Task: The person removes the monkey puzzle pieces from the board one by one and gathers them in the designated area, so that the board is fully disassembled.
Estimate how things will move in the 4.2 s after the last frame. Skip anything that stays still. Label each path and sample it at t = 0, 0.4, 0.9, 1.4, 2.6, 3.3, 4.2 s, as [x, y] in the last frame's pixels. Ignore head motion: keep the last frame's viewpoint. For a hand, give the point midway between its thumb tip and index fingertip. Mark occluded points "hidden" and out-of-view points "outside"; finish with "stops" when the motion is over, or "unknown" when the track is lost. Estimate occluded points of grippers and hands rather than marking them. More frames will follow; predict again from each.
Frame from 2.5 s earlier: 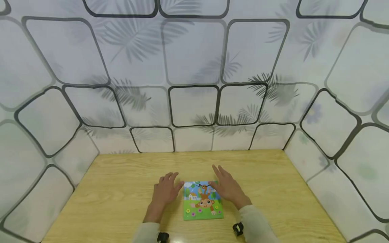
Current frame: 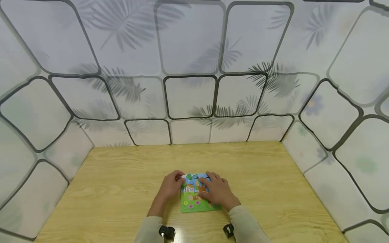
puzzle piece with cloud and leaves: [188, 179] [188, 178] [168, 176] [150, 180] stops
left hand: [185, 177] [185, 177] [166, 172] [148, 175] [183, 177] [194, 182] [195, 179]

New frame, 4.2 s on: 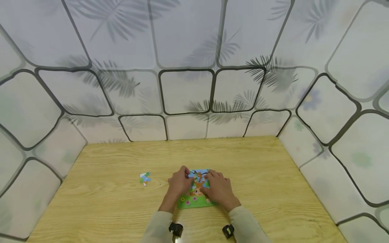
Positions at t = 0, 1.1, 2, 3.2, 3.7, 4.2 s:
puzzle piece with branch and monkey body: [195, 175] [160, 174] stops
left hand: [192, 175] [158, 171] [162, 170] [204, 179] [205, 181] [205, 178]
right hand: [202, 183] [202, 183] [204, 182] [210, 183] stops

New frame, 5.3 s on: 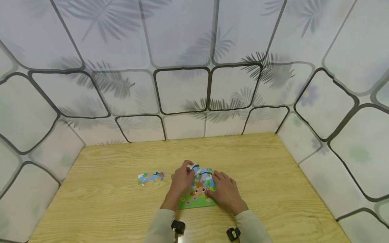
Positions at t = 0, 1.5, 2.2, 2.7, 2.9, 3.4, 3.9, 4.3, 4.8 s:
puzzle piece with curved branch: [194, 168] [173, 175] stops
puzzle piece with white house: [186, 187] [186, 187] [186, 187] [186, 186] [185, 184] [167, 184] [150, 188] [142, 190] [143, 192]
left hand: [194, 167] [179, 177] [185, 187] [185, 186] [183, 185] [165, 181] [147, 186] [139, 188] [140, 186]
right hand: [208, 182] [209, 182] [199, 189] stops

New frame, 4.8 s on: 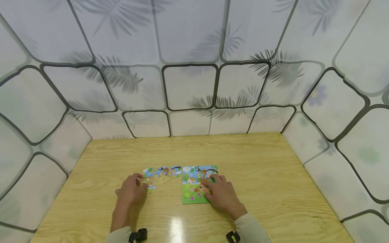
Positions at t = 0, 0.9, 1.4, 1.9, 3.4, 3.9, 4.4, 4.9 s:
puzzle piece with monkey face: [199, 185] [199, 185] [199, 185] [201, 184] [175, 182] [165, 185] stops
left hand: [145, 181] [192, 181] [200, 182] [200, 183] [174, 178] [162, 180] [172, 177] [198, 181]
right hand: [202, 187] [211, 185] [211, 185] [211, 186] [211, 186] [211, 186] [211, 185] [215, 185]

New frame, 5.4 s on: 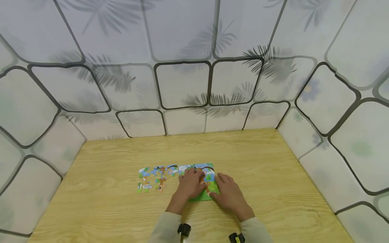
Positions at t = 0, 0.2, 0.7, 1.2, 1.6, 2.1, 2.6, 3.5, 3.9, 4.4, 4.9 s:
puzzle piece with monkey ear and bush: [210, 181] [210, 181] [209, 179] [195, 173] [178, 175] [174, 180] [176, 181] hidden hidden hidden hidden
left hand: [206, 179] [207, 180] [206, 178] [193, 172] [180, 175] [172, 178] [175, 179] [189, 192] stops
right hand: [212, 184] [212, 185] [212, 185] [212, 185] [212, 185] [213, 185] [213, 185] [205, 191] stops

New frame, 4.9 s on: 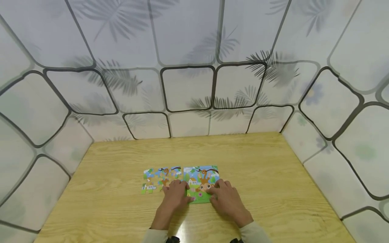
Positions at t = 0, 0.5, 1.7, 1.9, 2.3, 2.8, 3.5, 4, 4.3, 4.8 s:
green puzzle piece with flowers: [191, 195] [190, 193] [147, 201] [144, 202] stops
green puzzle piece with monkey chin: [203, 196] [203, 196] [203, 196] [203, 196] [203, 196] [203, 196] [203, 196] [203, 196] [202, 195] [184, 194]
left hand: [192, 194] [189, 191] [145, 198] [143, 199] [147, 196] [183, 191] [200, 191] [200, 192] [200, 191] [183, 192]

